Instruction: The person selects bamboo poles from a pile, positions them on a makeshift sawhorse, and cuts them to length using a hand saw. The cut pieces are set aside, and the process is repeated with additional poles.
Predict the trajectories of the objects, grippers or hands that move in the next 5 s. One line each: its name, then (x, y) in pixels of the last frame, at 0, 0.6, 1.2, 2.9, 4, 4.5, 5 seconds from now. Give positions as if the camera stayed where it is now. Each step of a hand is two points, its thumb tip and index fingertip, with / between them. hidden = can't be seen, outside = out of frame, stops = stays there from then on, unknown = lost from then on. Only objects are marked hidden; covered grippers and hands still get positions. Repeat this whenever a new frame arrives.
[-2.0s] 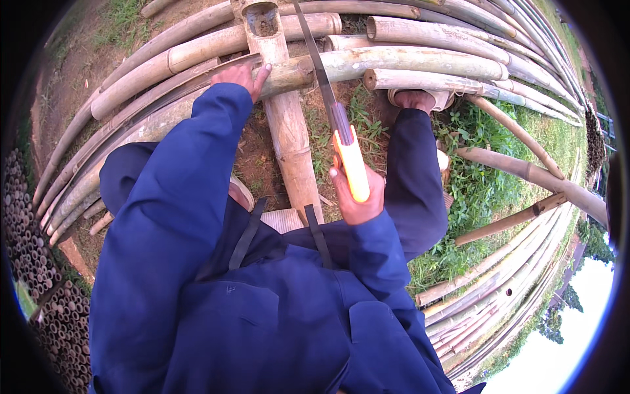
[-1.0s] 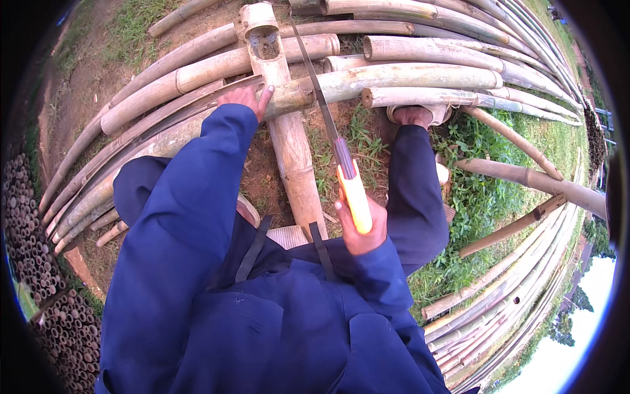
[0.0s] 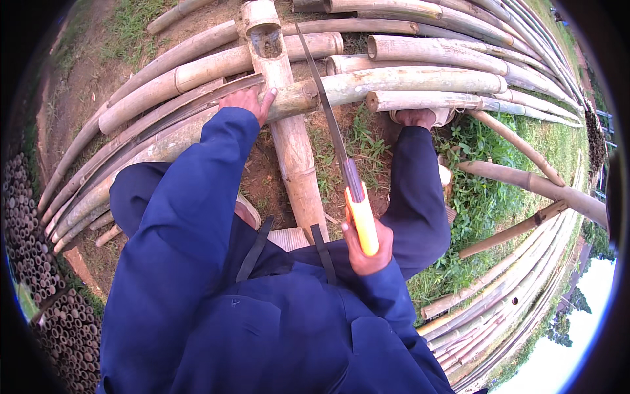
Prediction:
hand saw with yellow-orange handle: (350, 172) (364, 222) (353, 177) (348, 181) (363, 230) stops
right hand: (346, 224)/(349, 212) (356, 257)/(360, 240) (349, 228)/(354, 217) (342, 224)/(345, 213) (358, 264)/(362, 241) (353, 258)/(359, 236) (357, 266)/(361, 245)

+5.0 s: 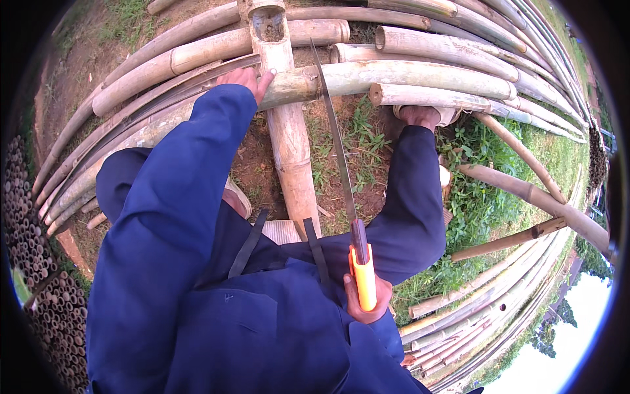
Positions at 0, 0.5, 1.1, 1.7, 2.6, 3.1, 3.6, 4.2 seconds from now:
hand saw with yellow-orange handle: (356, 225) (355, 221) (346, 129) (342, 140) (344, 117) (344, 126) (348, 140) (341, 111)
left hand: (274, 79)/(254, 78) (266, 77)/(257, 75) (269, 74)/(262, 73) (274, 71)/(250, 77) (271, 68)/(251, 74) stops
right hand: (348, 265)/(353, 243) (346, 260)/(351, 242) (340, 195)/(343, 194) (337, 198)/(342, 196) (336, 182)/(340, 183) (338, 192)/(341, 186) (342, 201)/(347, 194) (334, 169)/(339, 174)

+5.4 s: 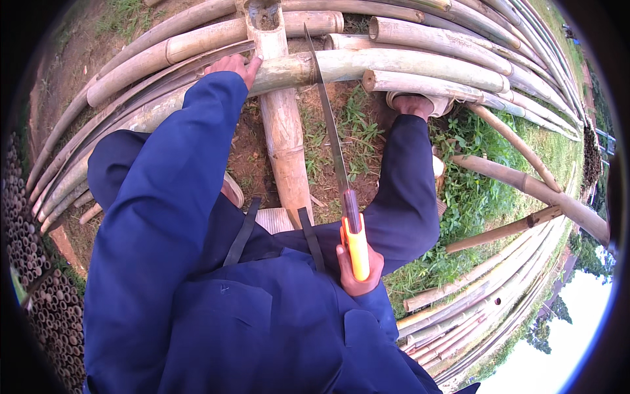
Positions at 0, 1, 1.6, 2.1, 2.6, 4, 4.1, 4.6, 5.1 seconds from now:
hand saw with yellow-orange handle: (348, 198) (350, 202) (351, 186) (356, 194) (351, 193) (352, 203) (350, 164) (347, 154) (346, 152)
left hand: (264, 57)/(239, 65) (263, 57)/(243, 67) (266, 63)/(245, 71) (263, 66)/(247, 64) (263, 60)/(244, 64) (255, 67)/(247, 63) (256, 64)/(249, 60) (263, 61)/(245, 64) (248, 67)/(254, 58)
right hand: (338, 236)/(345, 219) (339, 236)/(346, 216) (345, 224)/(349, 208) (347, 236)/(352, 218) (343, 226)/(349, 207) (342, 239)/(349, 218) (341, 215)/(345, 199) (340, 206)/(344, 195) (339, 206)/(343, 189)

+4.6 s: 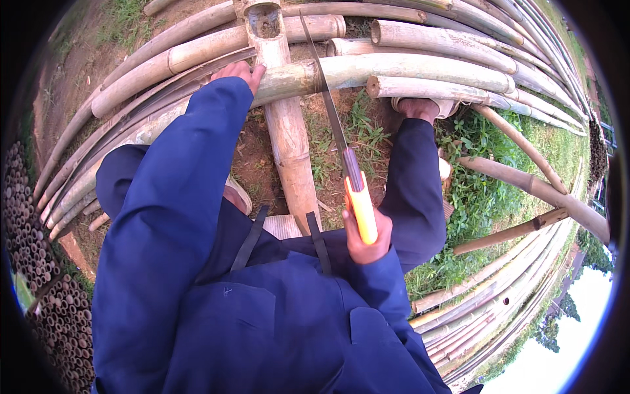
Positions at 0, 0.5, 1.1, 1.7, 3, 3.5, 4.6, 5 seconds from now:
hand saw with yellow-orange handle: (349, 161) (349, 158) (337, 110) (343, 150) (342, 129) (339, 122) (341, 138) (335, 110)
left hand: (262, 69)/(244, 73) (247, 75)/(253, 66) (247, 77)/(255, 66) (251, 76)/(252, 71) (248, 78)/(260, 67) (264, 73)/(244, 77) (246, 103)/(252, 67) (248, 98)/(252, 58)
right hand: (345, 213)/(349, 201) (344, 212)/(348, 195) (332, 168)/(337, 166) (337, 204)/(340, 193) (336, 190)/(341, 185) (335, 183)/(338, 177) (337, 202)/(341, 195) (328, 170)/(331, 168)

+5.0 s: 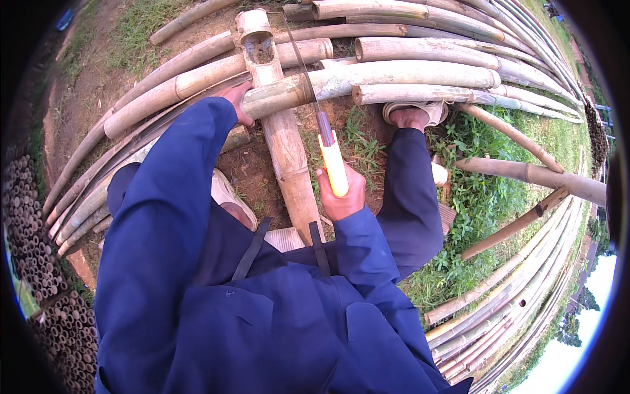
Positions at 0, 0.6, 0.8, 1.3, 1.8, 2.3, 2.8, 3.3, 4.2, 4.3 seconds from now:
hand saw with yellow-orange handle: (323, 122) (343, 189) (327, 129) (325, 123) (329, 143) (343, 180) (344, 191) (346, 191) (327, 137) (327, 135)
left hand: (247, 121)/(248, 84) (249, 128)/(252, 94) (250, 126)/(252, 94) (249, 125)/(252, 92) (251, 126)/(254, 95) (249, 127)/(253, 94) (247, 126)/(250, 94) (245, 120)/(253, 89) (260, 118)/(249, 87) (264, 117)/(248, 86)
right hand: (322, 178)/(325, 175) (343, 235)/(345, 217) (329, 187)/(331, 182) (326, 182)/(330, 178) (332, 198)/(335, 192) (340, 226)/(343, 213) (342, 237)/(345, 221) (343, 234)/(346, 218) (325, 182)/(327, 176) (325, 183)/(328, 176)

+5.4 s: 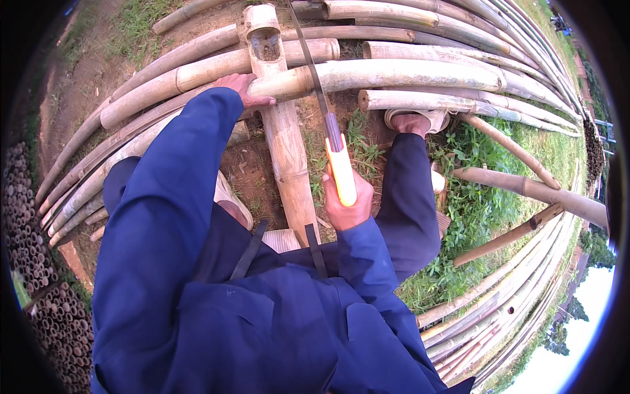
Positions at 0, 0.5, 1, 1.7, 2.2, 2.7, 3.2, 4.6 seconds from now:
hand saw with yellow-orange handle: (332, 125) (330, 119) (339, 165) (351, 191) (348, 193) (350, 194) (351, 213) (348, 206)
long pale green bamboo pole: (395, 73) (393, 75) (388, 83) (388, 71) (399, 62) (399, 60) (398, 64) (391, 65)
left hand: (274, 104)/(253, 79) (275, 107)/(254, 83) (273, 120)/(252, 96) (252, 116)/(248, 82) (248, 109)/(242, 75) (251, 107)/(243, 74) (247, 112)/(244, 77) (246, 112)/(244, 75)
right hand: (327, 178)/(330, 171) (326, 173)/(330, 164) (334, 211)/(339, 201) (346, 245)/(352, 231) (341, 250)/(346, 235) (342, 252)/(349, 239) (344, 264)/(351, 247) (343, 251)/(347, 235)

